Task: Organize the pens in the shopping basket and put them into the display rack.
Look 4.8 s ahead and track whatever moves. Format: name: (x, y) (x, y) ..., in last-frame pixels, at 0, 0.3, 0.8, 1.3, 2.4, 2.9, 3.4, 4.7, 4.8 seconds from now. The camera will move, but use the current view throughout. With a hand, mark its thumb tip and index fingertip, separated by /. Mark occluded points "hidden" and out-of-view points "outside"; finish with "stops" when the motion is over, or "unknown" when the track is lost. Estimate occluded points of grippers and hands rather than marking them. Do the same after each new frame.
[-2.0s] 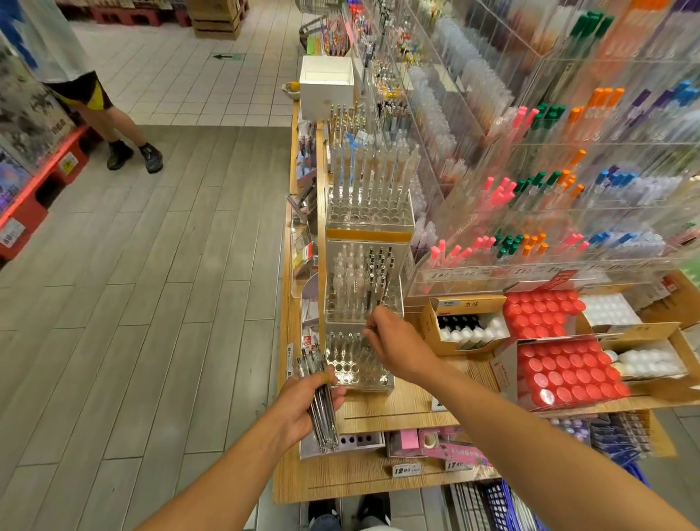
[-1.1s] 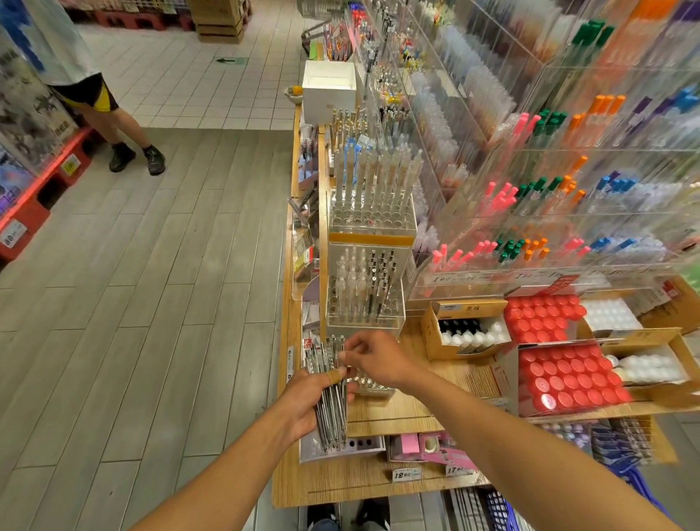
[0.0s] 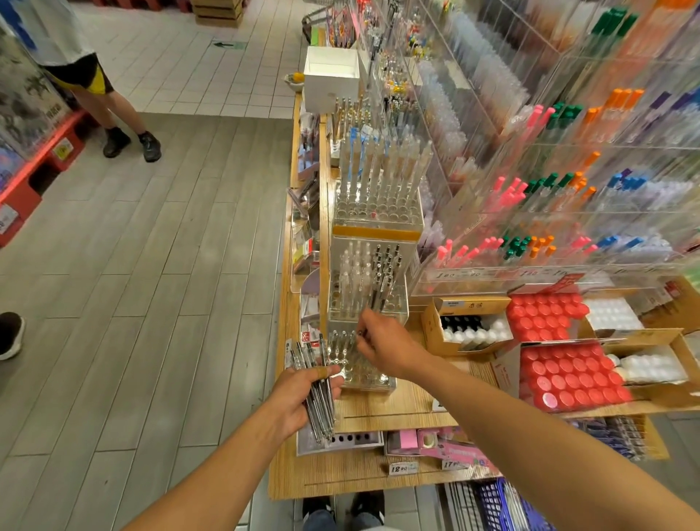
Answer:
bunch of silver pens: (316, 394) (316, 394) (324, 393) (310, 395) (314, 386) (304, 390) (298, 394) (334, 395) (333, 398)
silver pen: hidden hidden (344, 370) (354, 336) hidden hidden hidden hidden hidden
silver pen: hidden hidden hidden hidden (328, 372) (336, 359) (333, 355) hidden hidden
silver pen: hidden hidden hidden hidden hidden hidden hidden (386, 361) (406, 351)
left hand: (334, 372)/(339, 374) (335, 370)/(340, 373) (344, 370)/(348, 366) (322, 372)/(326, 368) (331, 364)/(330, 362) (319, 362)/(325, 360) (305, 371)/(313, 367) (353, 361)/(361, 361) (351, 365)/(358, 364)
right hand: (357, 334)/(361, 331) (351, 339)/(354, 334) (345, 335)/(342, 334) (356, 321)/(362, 320) (333, 335)/(332, 333) (344, 318)/(347, 318) (338, 331)/(341, 332) (400, 331)/(403, 330) (422, 325)/(425, 324)

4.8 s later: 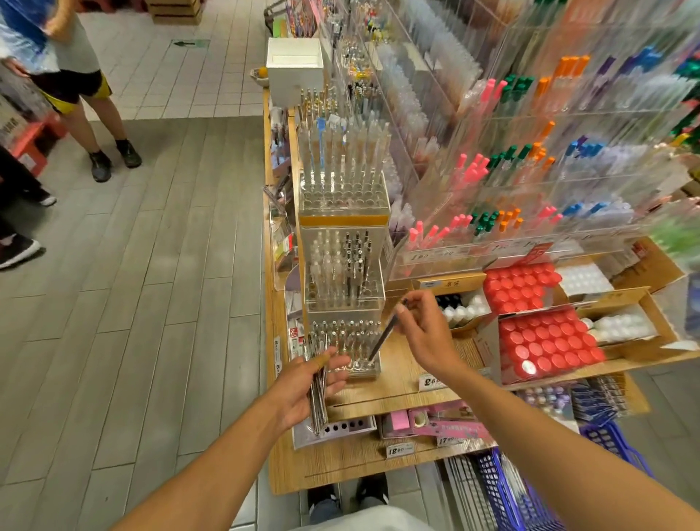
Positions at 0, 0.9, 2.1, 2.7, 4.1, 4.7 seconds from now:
bunch of silver pens: (317, 388) (327, 392) (324, 393) (329, 396) hidden hidden
silver pen: (384, 334) (377, 350) hidden hidden hidden hidden
left hand: (331, 354)/(339, 352) (345, 360)/(351, 358) (333, 367)/(335, 362) (345, 360)/(353, 354) (332, 348)/(334, 341) (346, 358)/(345, 344)
right hand: (397, 307)/(400, 305) (375, 343)/(383, 339) (374, 328)/(377, 330) (356, 342)/(352, 328) (361, 347)/(368, 344) (374, 345)/(368, 334)

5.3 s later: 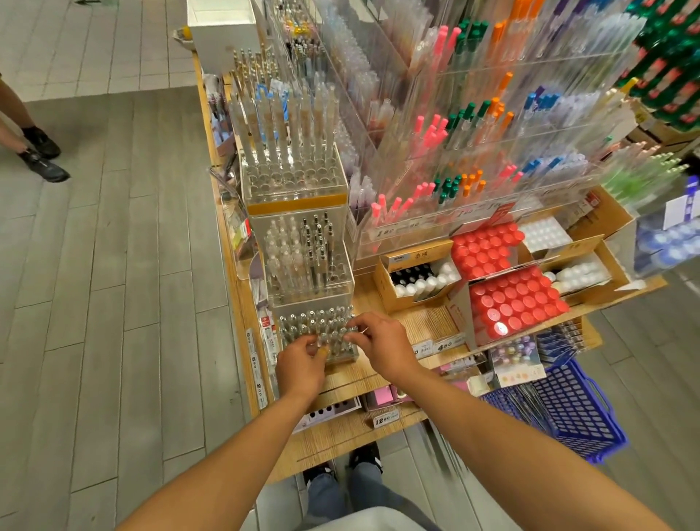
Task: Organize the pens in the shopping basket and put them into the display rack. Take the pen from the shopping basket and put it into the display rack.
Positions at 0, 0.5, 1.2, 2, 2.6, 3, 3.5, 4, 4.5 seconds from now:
bunch of silver pens: hidden hidden hidden (544, 405) (544, 405) (544, 405) (544, 405) (507, 425) (506, 426)
left hand: (325, 344)/(314, 336) (348, 351)/(361, 361) (572, 457)/(582, 470) (595, 418)/(603, 424) (528, 407)/(533, 410) (510, 405)/(515, 406) (500, 407)/(502, 404) (498, 413)/(501, 411) (497, 409)/(498, 410)
right hand: (345, 334)/(350, 322) (437, 346)/(418, 350) outside/(690, 503) (666, 459)/(668, 467) (558, 426)/(558, 426) (530, 420)/(529, 417) (517, 418)/(521, 420) (521, 407)/(520, 404) (515, 415)/(517, 416)

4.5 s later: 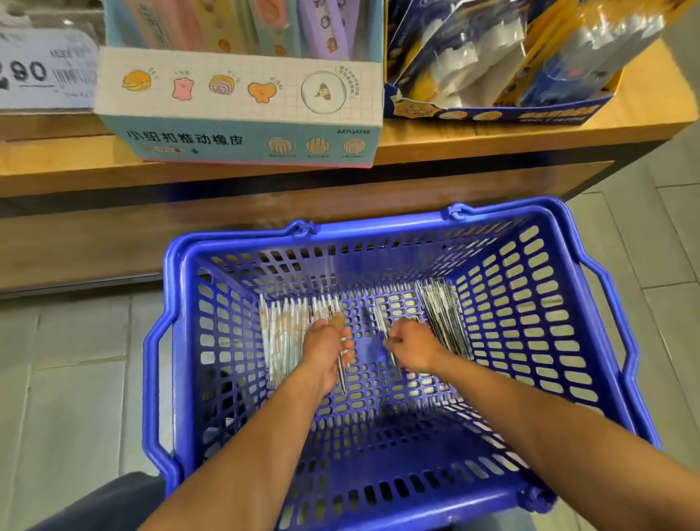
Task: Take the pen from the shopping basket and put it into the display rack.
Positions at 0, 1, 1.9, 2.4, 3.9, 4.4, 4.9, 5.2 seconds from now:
left hand: (339, 318)/(344, 321) (348, 317)/(348, 324) (349, 334)/(346, 328) (352, 329)/(351, 330) (348, 325)/(349, 328) (362, 313)/(331, 325) (358, 329)/(341, 330) (358, 324)/(349, 331)
right hand: (387, 339)/(390, 343) (439, 351)/(431, 323) (389, 322)/(390, 323) (427, 335)/(433, 318) (443, 338)/(448, 324) (362, 341)/(367, 341) (417, 341)/(414, 334) (428, 349)/(430, 332)

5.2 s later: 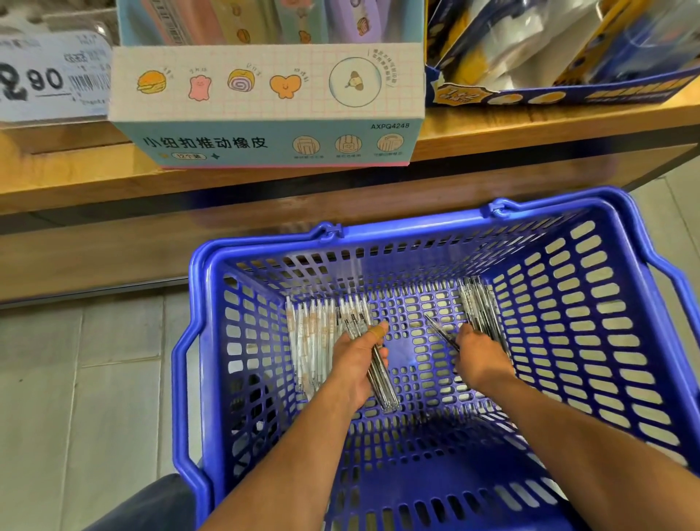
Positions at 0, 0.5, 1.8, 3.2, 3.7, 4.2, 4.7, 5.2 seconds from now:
left hand: (388, 328)/(378, 335) (395, 315)/(362, 322) (396, 316)/(351, 324) (395, 314)/(364, 319) (383, 341)/(376, 338) (389, 338)/(372, 336) (402, 324)/(352, 327) (386, 344)/(370, 339)
right hand: (463, 353)/(464, 335) (389, 366)/(390, 354) (388, 359)/(394, 355) (389, 354)/(392, 346) (448, 316)/(451, 313) (446, 336)/(447, 328) (377, 362)/(385, 350) (470, 325)/(477, 319)

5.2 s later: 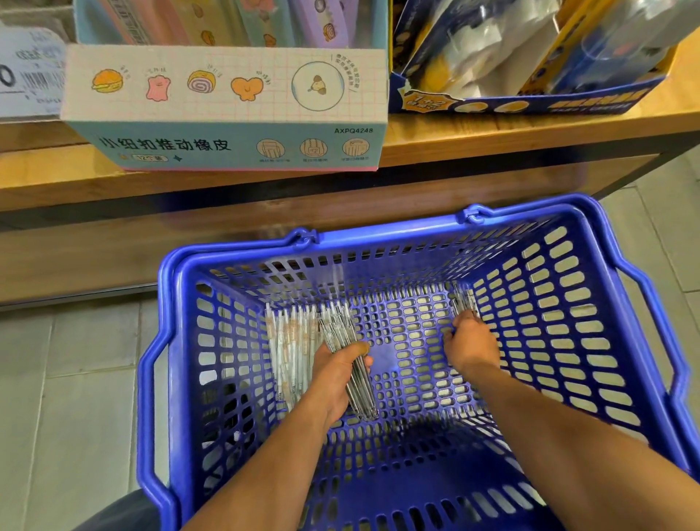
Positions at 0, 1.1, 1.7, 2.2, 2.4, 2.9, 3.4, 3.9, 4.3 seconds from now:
bunch of silver pens: (349, 362) (356, 362) (355, 362) (356, 360) (356, 359) (355, 360) (354, 364) (345, 357) (261, 390)
silver pen: hidden (457, 322) (440, 326) (426, 329) (390, 338) hidden hidden hidden hidden
silver pen: hidden hidden hidden hidden (475, 323) (475, 323) (455, 350) (434, 377) (486, 483)
left hand: (368, 351)/(352, 346) (374, 325)/(352, 335) (372, 340)/(376, 345) (368, 332)/(374, 337) (367, 325)/(375, 334) (375, 339)/(373, 343) (370, 345)/(365, 346) (370, 343)/(338, 330) (315, 371)/(296, 351)
right hand: (452, 331)/(459, 325) (368, 336)/(375, 333) (413, 316)/(417, 313) (426, 329)/(424, 318) (390, 340)/(390, 324) (379, 340)/(388, 341) (467, 333)/(471, 306) (434, 339)/(428, 346) (473, 392)/(480, 394)

